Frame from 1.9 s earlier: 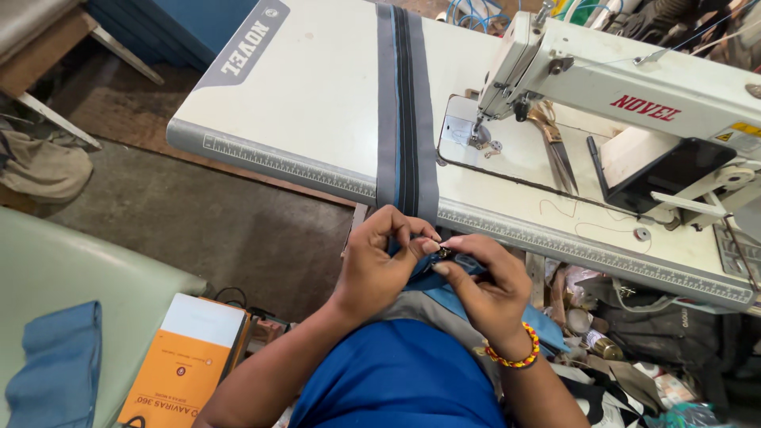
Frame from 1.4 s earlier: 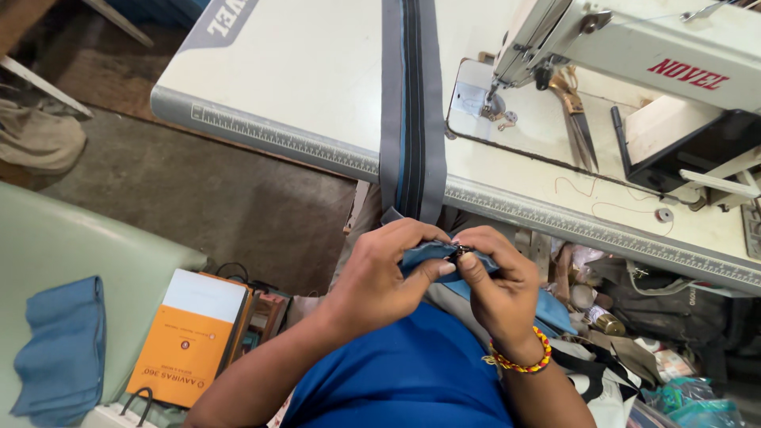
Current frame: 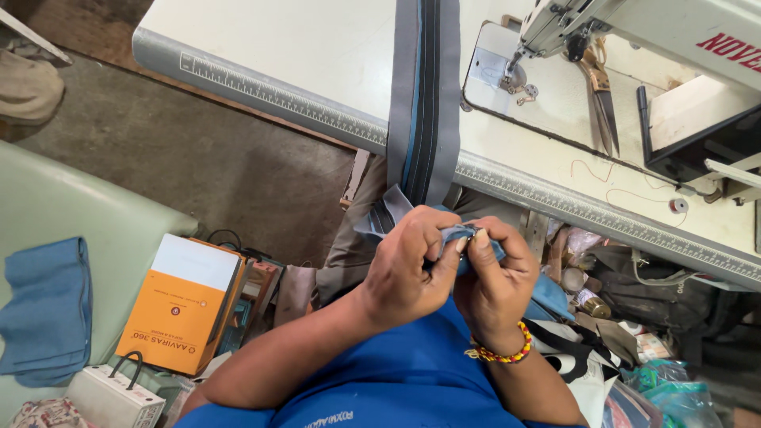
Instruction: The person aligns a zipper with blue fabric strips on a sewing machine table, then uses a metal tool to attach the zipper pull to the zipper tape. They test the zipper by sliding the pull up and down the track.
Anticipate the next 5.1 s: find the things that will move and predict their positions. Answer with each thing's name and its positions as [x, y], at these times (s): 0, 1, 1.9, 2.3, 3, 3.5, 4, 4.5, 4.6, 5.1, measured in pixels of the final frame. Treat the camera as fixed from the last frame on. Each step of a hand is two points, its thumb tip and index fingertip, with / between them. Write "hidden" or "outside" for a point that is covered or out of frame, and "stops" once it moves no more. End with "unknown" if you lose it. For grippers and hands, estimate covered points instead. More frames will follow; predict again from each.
blue fabric zipper strip: [442, 226] [461, 226] [447, 225] [453, 226] [566, 362] [521, 325] [476, 296] [491, 308] [499, 313] [495, 291]
metal zipper slider: [468, 234] [452, 280] [452, 311] [453, 296] hidden hidden [567, 219] [505, 285] [503, 289] [525, 250]
left hand: [460, 240]/[434, 241] [428, 265]/[445, 260] [433, 306]/[439, 303] [435, 298]/[445, 292] [562, 326]/[603, 333] [573, 224]/[611, 238] [546, 236]/[557, 208] [471, 282]/[491, 284] [475, 295]/[493, 290] [513, 248]/[537, 243]
right hand: [481, 239]/[475, 230] [455, 285]/[475, 264] [445, 303]/[467, 305] [453, 294]/[459, 294] [587, 308]/[609, 301] [634, 224]/[659, 220] [572, 213]/[600, 187] [512, 275]/[545, 296] [507, 279]/[537, 290] [552, 222]/[565, 226]

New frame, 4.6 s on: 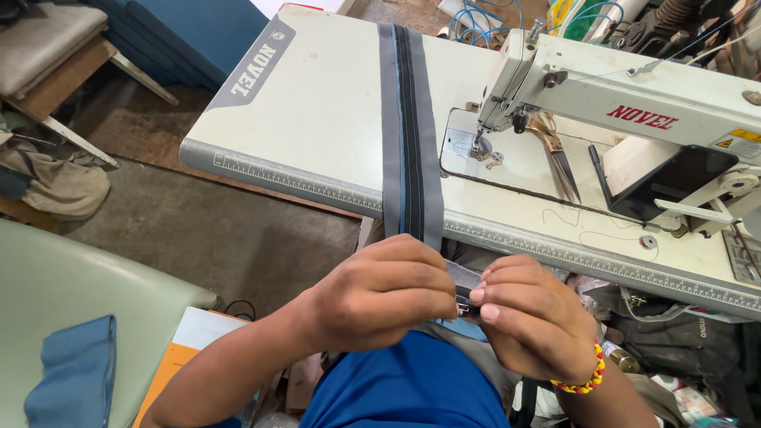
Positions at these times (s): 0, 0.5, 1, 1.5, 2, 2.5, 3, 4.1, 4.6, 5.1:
blue fabric zipper strip: [461, 328] [453, 309] [426, 300] [404, 288] [402, 288] [402, 287] [405, 286] [381, 263] [369, 219] [391, 198]
metal zipper slider: [463, 308] [470, 273] [455, 189] [411, 211] [388, 204] [384, 196] [381, 189] [370, 229] [343, 184] hidden
left hand: [439, 314]/[449, 306] [458, 272]/[470, 264] [444, 183]/[446, 170] [397, 224]/[421, 200] [387, 187]/[408, 181] [387, 188]/[404, 184] [388, 167]/[402, 152] [322, 57]/[327, 52] [193, 16]/[214, 13] [288, 6]/outside
right hand: [473, 305]/[488, 306] [495, 253]/[495, 252] [511, 188]/[520, 152] [435, 217]/[446, 197] [425, 202]/[448, 198] [388, 208]/[383, 215] [389, 204]/[385, 219] [377, 253]/[387, 243] [384, 238]/[387, 193] [382, 209]/[393, 184]

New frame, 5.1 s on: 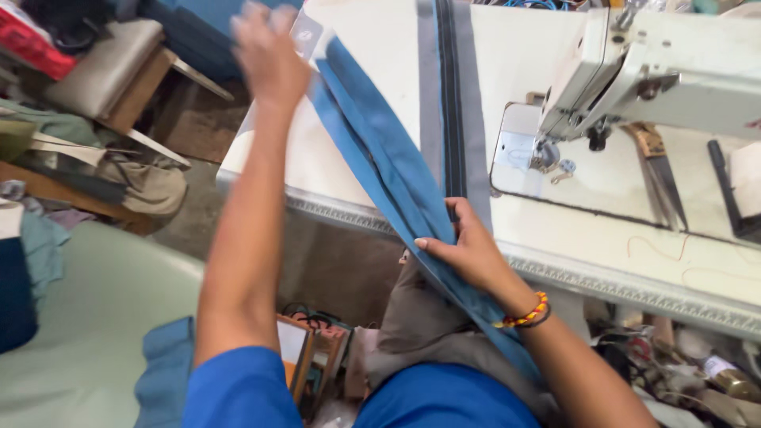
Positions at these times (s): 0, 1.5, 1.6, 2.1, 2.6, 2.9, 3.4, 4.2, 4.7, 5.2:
blue fabric zipper strip: [428, 232] [396, 185] [386, 181] [376, 170] [366, 154] [360, 130] [364, 160] stops
gray-backed fabric zipper strip: [453, 137] [453, 137] [453, 137] [453, 137] [452, 137] [455, 154] [456, 163] [448, 162] [454, 187] [454, 194]
left hand: [296, 21]/outside [404, 72]/[360, 44] [401, 63]/[361, 35] [388, 37]/[367, 34] [400, 122]/[369, 87] [392, 122]/[368, 92] [439, 314]/[441, 284] [478, 332]/[474, 308] [487, 360]/[492, 345] [504, 368]/[504, 338]
right hand: [419, 241]/[433, 207] [424, 319]/[412, 291] [413, 335]/[399, 318] [431, 284]/[415, 255] [431, 262]/[438, 209] [453, 316]/[465, 293] [480, 307]/[485, 289] [500, 335]/[518, 291] [487, 384]/[539, 336] [516, 373]/[522, 354]

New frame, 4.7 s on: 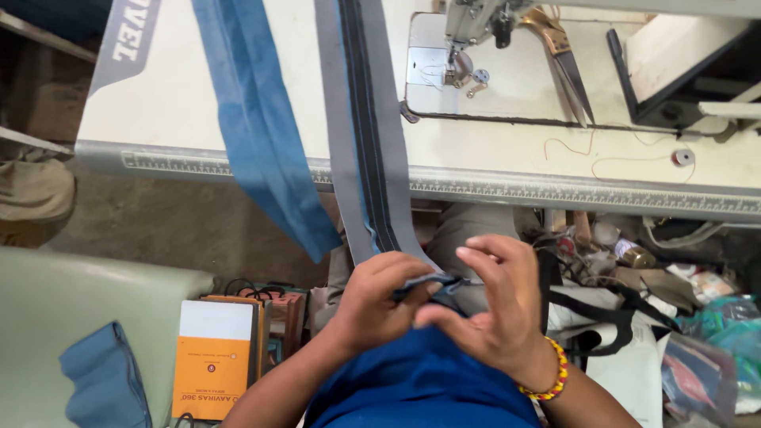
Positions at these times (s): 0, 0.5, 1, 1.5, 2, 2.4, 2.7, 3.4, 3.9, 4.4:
gray-backed fabric zipper strip: [363, 113] [363, 122] [363, 108] [367, 109] [364, 116] [364, 107] [365, 124] [366, 140] stops
metal zipper slider: [476, 89] [476, 89] [476, 89] [476, 89] [476, 89] [476, 89] [476, 89] [473, 93] [515, 159] [457, 277]
left hand: [426, 287]/[428, 271] [441, 290]/[438, 261] [434, 263]/[430, 264] [428, 249]/[428, 255] [427, 261]/[426, 258] [431, 269]/[430, 256] [423, 280]/[418, 272] [409, 344]/[431, 328] [423, 306]/[417, 293] [437, 299]/[433, 284]
right hand: [428, 309]/[468, 250] [454, 292]/[458, 273] [443, 269]/[447, 265] [439, 254]/[443, 253] [439, 268]/[442, 271] [441, 264]/[442, 254] [481, 259]/[478, 245] [476, 102]/[470, 87] [521, 166]/[529, 161] [475, 281]/[467, 271]

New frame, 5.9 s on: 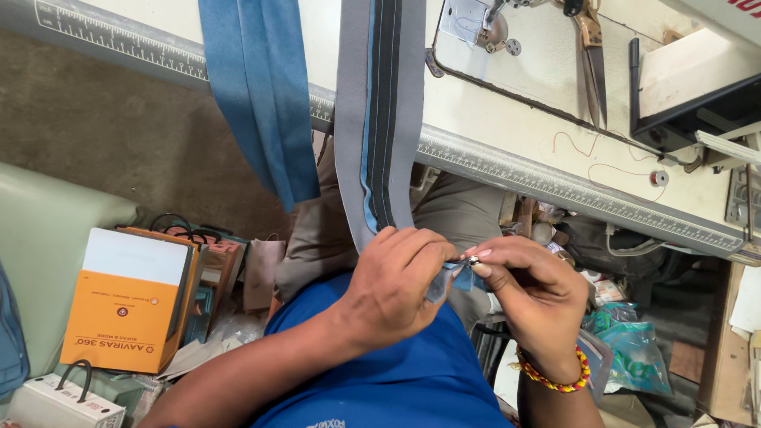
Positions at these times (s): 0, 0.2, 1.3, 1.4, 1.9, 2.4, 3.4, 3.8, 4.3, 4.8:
metal zipper slider: [472, 259] [474, 257] [478, 262] [478, 264] [478, 263] [476, 262] [457, 262] [453, 261] [440, 258] [434, 252]
left hand: [446, 281]/[452, 258] [447, 281]/[453, 256] [462, 278]/[456, 255] [463, 278]/[457, 257] [469, 274]/[461, 256] [462, 271]/[455, 256] [432, 281]/[434, 261] [430, 288]/[433, 261] [429, 286]/[426, 258] [425, 282]/[425, 251]
right hand: [480, 266]/[484, 257] [481, 264]/[486, 255] [490, 263]/[486, 253] [491, 263]/[486, 253] [489, 260]/[492, 254] [477, 264]/[485, 251] [456, 268]/[459, 260] [453, 264]/[456, 259] [449, 259]/[452, 257] [446, 256]/[445, 252]

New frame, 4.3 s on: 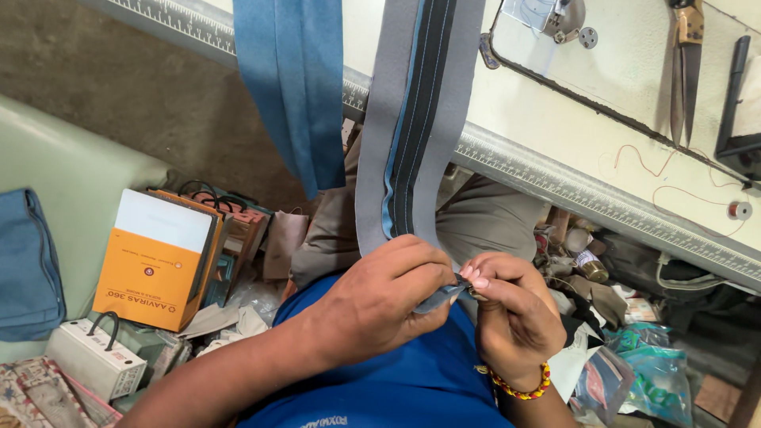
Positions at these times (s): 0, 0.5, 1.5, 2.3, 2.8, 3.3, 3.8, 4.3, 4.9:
gray-backed fabric zipper strip: [420, 95] [418, 99] [419, 91] [421, 92] [412, 93] [411, 89] [430, 65] outside outside
metal zipper slider: [468, 287] [462, 278] [455, 273] [439, 275] [437, 273] [438, 265] [456, 248] [521, 202] [517, 226]
left hand: [451, 309]/[451, 280] [447, 305]/[452, 273] [436, 283]/[431, 265] [424, 291]/[434, 269] [422, 293]/[436, 266] [423, 278]/[428, 256] [445, 253]/[446, 239] [490, 207]/[506, 188] [476, 219]/[501, 206]
right hand: [477, 280]/[480, 281] [473, 274]/[473, 273] [461, 268]/[466, 267] [454, 275]/[451, 270] [453, 275]/[449, 269] [444, 267]/[448, 261] [462, 253]/[467, 241] [521, 235]/[548, 187] [527, 249]/[560, 222]

